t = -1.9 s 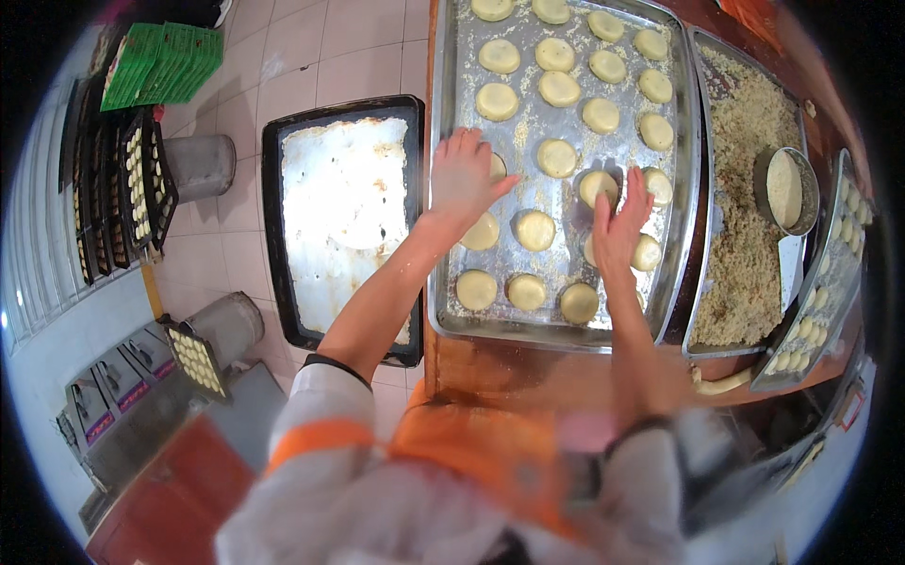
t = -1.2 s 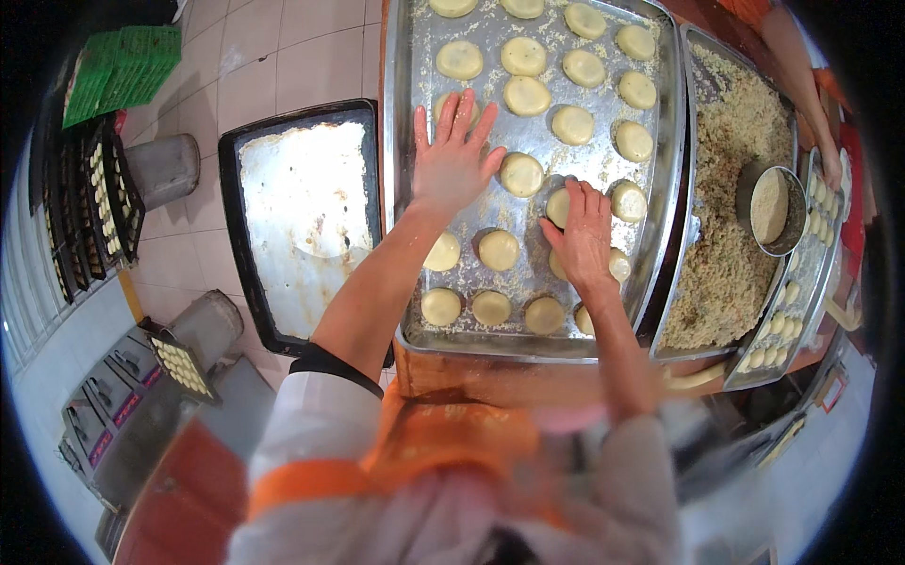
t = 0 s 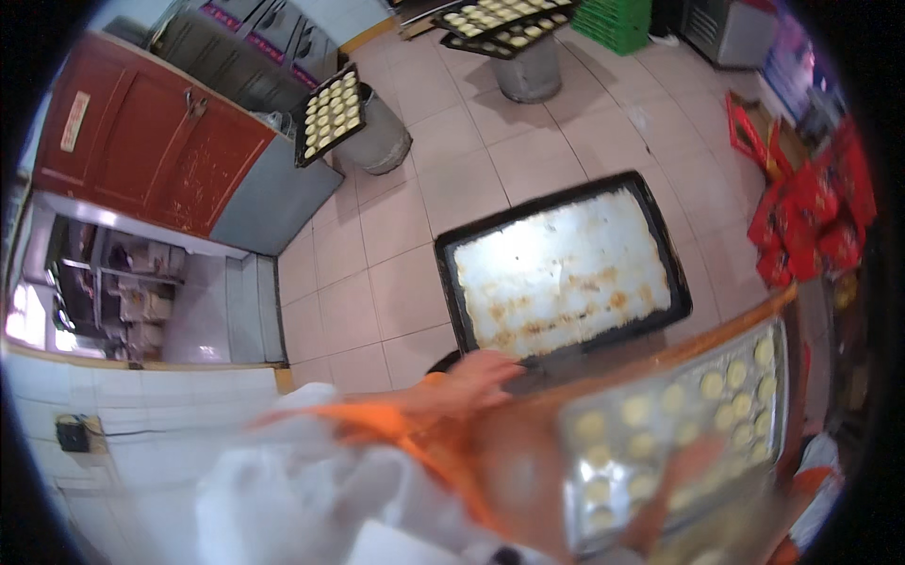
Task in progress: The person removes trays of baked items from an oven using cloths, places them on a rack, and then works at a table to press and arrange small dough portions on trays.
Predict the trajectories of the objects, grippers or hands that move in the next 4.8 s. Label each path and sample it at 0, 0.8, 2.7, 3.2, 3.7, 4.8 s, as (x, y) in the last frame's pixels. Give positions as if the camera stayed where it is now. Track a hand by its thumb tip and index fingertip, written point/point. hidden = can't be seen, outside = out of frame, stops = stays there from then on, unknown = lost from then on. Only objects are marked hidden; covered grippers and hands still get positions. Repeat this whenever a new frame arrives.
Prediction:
top steel oven door: hidden hidden (238, 31) (238, 31) (238, 31) (258, 7)
left hand: (504, 396)/(517, 372) (383, 188)/(389, 191) unknown
right hand: (699, 442)/(716, 433) (599, 241)/(621, 237) (283, 20)/(284, 27) (298, 22)/(305, 21) (278, 27)/(283, 25) outside

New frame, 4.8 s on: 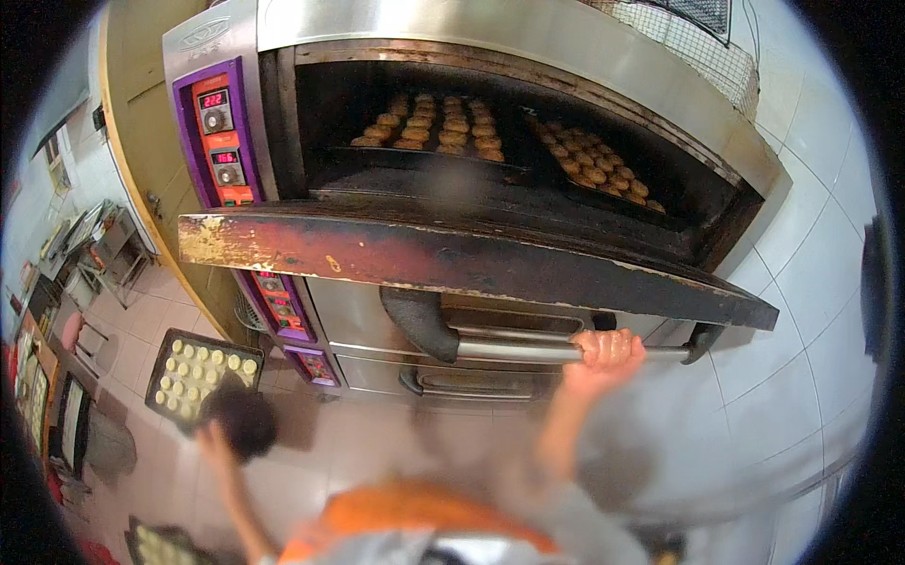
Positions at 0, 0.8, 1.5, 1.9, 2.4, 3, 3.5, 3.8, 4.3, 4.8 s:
purple cloth: (238, 420) (273, 444) (206, 399) (215, 408) (198, 416) (220, 439) (213, 429) (208, 440) (233, 437) (247, 382)
purple cloth: (246, 422) (281, 445) (214, 394) (240, 414) (530, 237) (474, 176) (596, 392) (655, 456) (622, 466) outside
black tray of baked pastries: (431, 130) (431, 130) (431, 130) (431, 130) (431, 130) (422, 127) (437, 235) (498, 271) (501, 283) (311, 485)
top steel oven door: (481, 275) (437, 304) (228, 315) stops
left hand: (210, 420)/(202, 420) (245, 446)/(247, 442) (217, 448)/(200, 423) (220, 437)/(213, 393) (188, 414)/(200, 408) (206, 434)/(219, 429) (198, 427)/(215, 423) (194, 436)/(211, 431) (217, 436)/(236, 429) (222, 353)/(252, 347)
right hand: (642, 335)/(624, 361) (587, 367)/(573, 360) (216, 438)/(229, 406) (226, 418)/(237, 404) (552, 176)/(549, 193) (456, 136)/(482, 146) (591, 353)/(626, 362) (682, 433)/(673, 426) (635, 445)/(624, 432) outside

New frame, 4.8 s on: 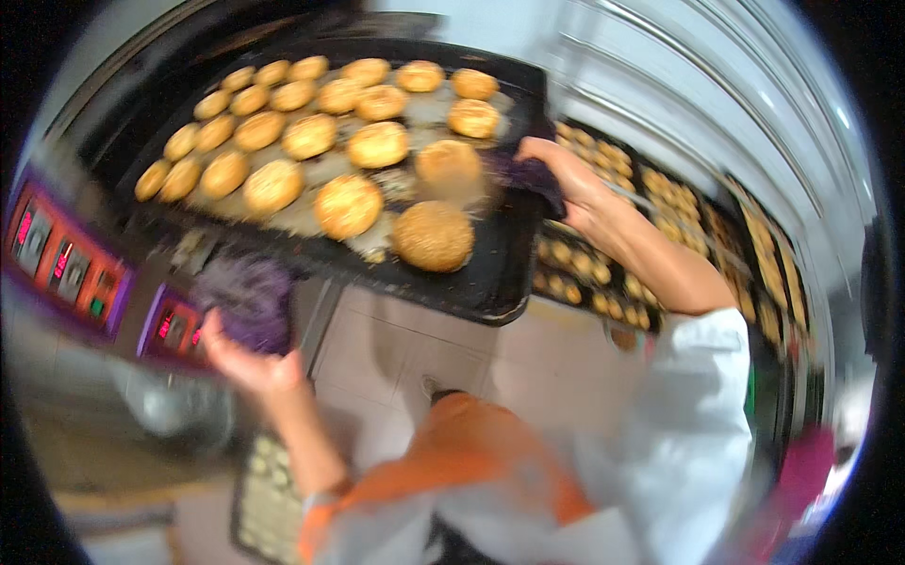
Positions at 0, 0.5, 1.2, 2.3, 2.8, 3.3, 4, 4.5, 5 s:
purple cloth: (247, 299) (398, 403) (584, 354) (506, 168) (445, 267) (350, 356) (324, 394) (330, 386) (318, 412)
purple cloth: (526, 181) (682, 398) (685, 460) (613, 244) (589, 217) (562, 227) (269, 39) (255, 71) (420, 53)
black tray of baked pastries: (339, 155) (526, 263) (657, 312) (607, 170) (591, 164) (607, 152) stops
black tray of baked pastries: hidden hidden hidden hidden hidden hidden (211, 60) (217, 57) (235, 91)
left hand: (213, 311)/(220, 278) (371, 405)/(408, 367) (565, 338)/(595, 330) (503, 172)/(509, 175) (433, 273)/(439, 266) (333, 366)/(345, 349) (310, 404)/(309, 396) (310, 393)/(313, 387) (298, 418)/(305, 410)
right hand: (512, 152)/(500, 155) (695, 393)/(692, 385) (696, 448)/(693, 441) (616, 232)/(615, 231) (591, 206)/(587, 205) (587, 231)/(575, 222) (266, 36)/(272, 21) (245, 66)/(252, 50) (420, 28)/(421, 34)

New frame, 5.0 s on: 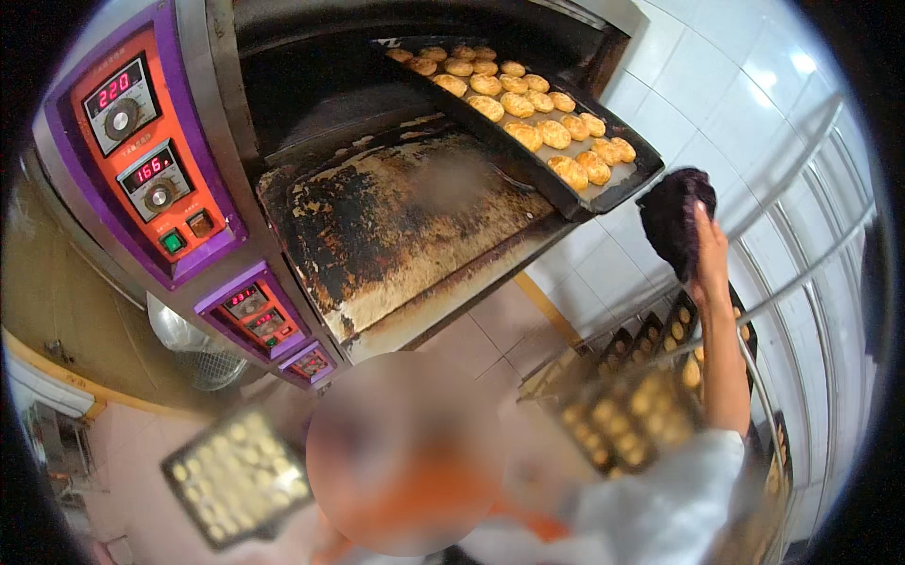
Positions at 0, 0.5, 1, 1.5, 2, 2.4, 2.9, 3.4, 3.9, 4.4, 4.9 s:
purple cloth: (351, 438) (364, 442) (436, 384) (443, 430) outside (669, 553) (685, 493) (644, 493) (612, 503) (475, 498) (376, 491)
purple cloth: (676, 218) (669, 225) (668, 315) (654, 551) outside outside outside (714, 528) (714, 520) (592, 413) (550, 246)
black tray of baked pastries: (520, 116) (542, 148) (576, 220) (651, 536) outside outside (742, 511) (758, 458) (757, 452) (748, 485) hidden
top steel oven door: (410, 233) (410, 233) (410, 233) (410, 233) (410, 233) (410, 233) (410, 233) (410, 233) (410, 233) (410, 233) (464, 240)
left hand: (329, 432)/(338, 426) (347, 442)/(361, 429) (395, 385)/(414, 367) (435, 402)/(472, 373) (578, 556)/(593, 554) (682, 537)/(682, 549) (691, 483)/(692, 492) (648, 486)/(643, 493) (614, 499)/(616, 494) (467, 499)/(476, 488) (370, 501)/(371, 475)
right hand: (695, 201)/(683, 198) (664, 207)/(657, 212) (673, 293)/(663, 295) (663, 549)/(662, 545) outside outside outside (717, 524)/(719, 519) (719, 519)/(721, 511) (611, 402)/(597, 393) (527, 251)/(525, 237)

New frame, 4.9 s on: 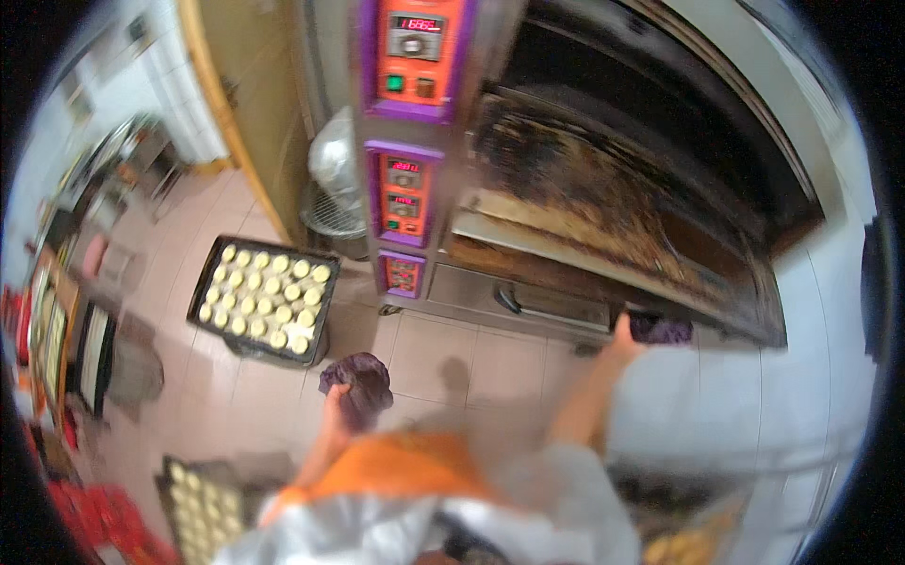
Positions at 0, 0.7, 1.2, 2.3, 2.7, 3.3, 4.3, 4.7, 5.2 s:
purple cloth: (358, 387) (434, 370) (423, 418) hidden hidden hidden (403, 422) (407, 431) (419, 466)
purple cloth: (659, 329) (725, 288) hidden (543, 361) (558, 314) (635, 282) (627, 318) (629, 283) (566, 318)
top steel oven door: (608, 233) (665, 147) hidden hidden hidden (666, 174) stops
middle steel oven door: (530, 290) (530, 290) (530, 290) (530, 290) (530, 290) (530, 290) (582, 282) (584, 242) (586, 260)
bottom steel oven door: (516, 314) (516, 314) (516, 314) (519, 337) (521, 297) (529, 302) stops
left hand: (345, 387)/(367, 374) (419, 370)/(435, 357) (410, 419)/(420, 408) unknown
right hand: (639, 317)/(645, 307) (730, 273)/(723, 249) unknown

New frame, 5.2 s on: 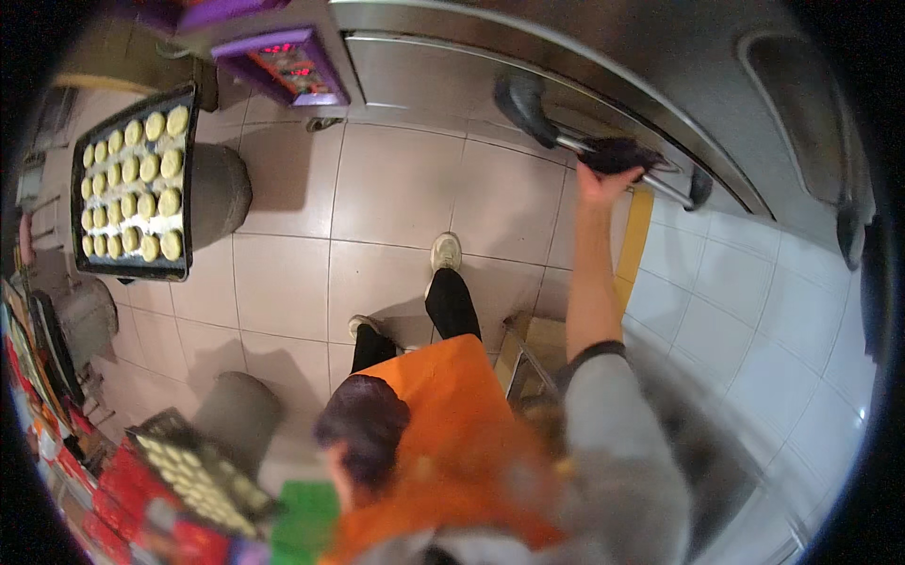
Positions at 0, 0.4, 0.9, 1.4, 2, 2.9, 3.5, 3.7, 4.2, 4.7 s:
purple cloth: (363, 427) (360, 416) (362, 411) (309, 395) hidden hidden hidden hidden hidden hidden
purple cloth: (617, 155) (567, 225) (610, 179) (551, 186) hidden hidden hidden hidden hidden hidden
bottom steel oven door: (559, 113) (526, 168) (568, 111) (589, 122) (589, 122) hidden hidden hidden hidden hidden
left hand: (347, 437)/(358, 422) (346, 426)/(356, 415) (346, 431)/(357, 420) (322, 416)/(322, 400) unknown
right hand: (635, 168)/(619, 147) (597, 221)/(581, 203) (634, 182)/(612, 160) (577, 198)/(559, 186) unknown

